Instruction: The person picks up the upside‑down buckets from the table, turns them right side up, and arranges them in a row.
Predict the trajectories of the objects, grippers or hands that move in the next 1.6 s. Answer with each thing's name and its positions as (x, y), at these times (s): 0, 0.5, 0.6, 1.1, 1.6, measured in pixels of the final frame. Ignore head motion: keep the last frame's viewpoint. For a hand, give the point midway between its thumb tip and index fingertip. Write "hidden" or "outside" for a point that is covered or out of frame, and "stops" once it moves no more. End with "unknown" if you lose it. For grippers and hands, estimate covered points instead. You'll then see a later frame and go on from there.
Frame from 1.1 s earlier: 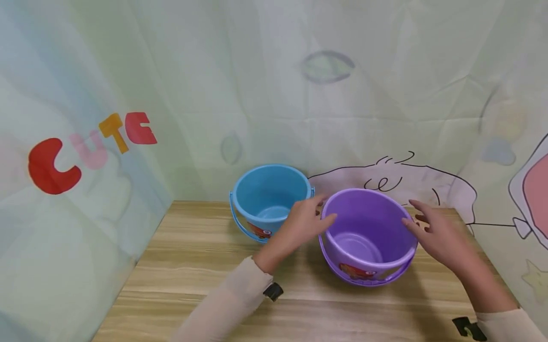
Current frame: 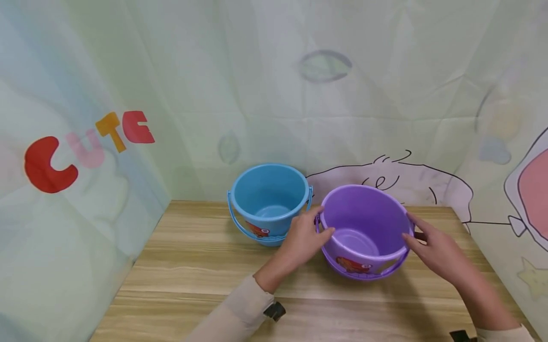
purple plastic bucket: (364, 232) (365, 222) (365, 222) (365, 215) (364, 210)
left hand: (317, 215) (318, 206) (318, 205) (318, 199) (318, 193)
right hand: (390, 222) (390, 212) (390, 211) (389, 205) (388, 200)

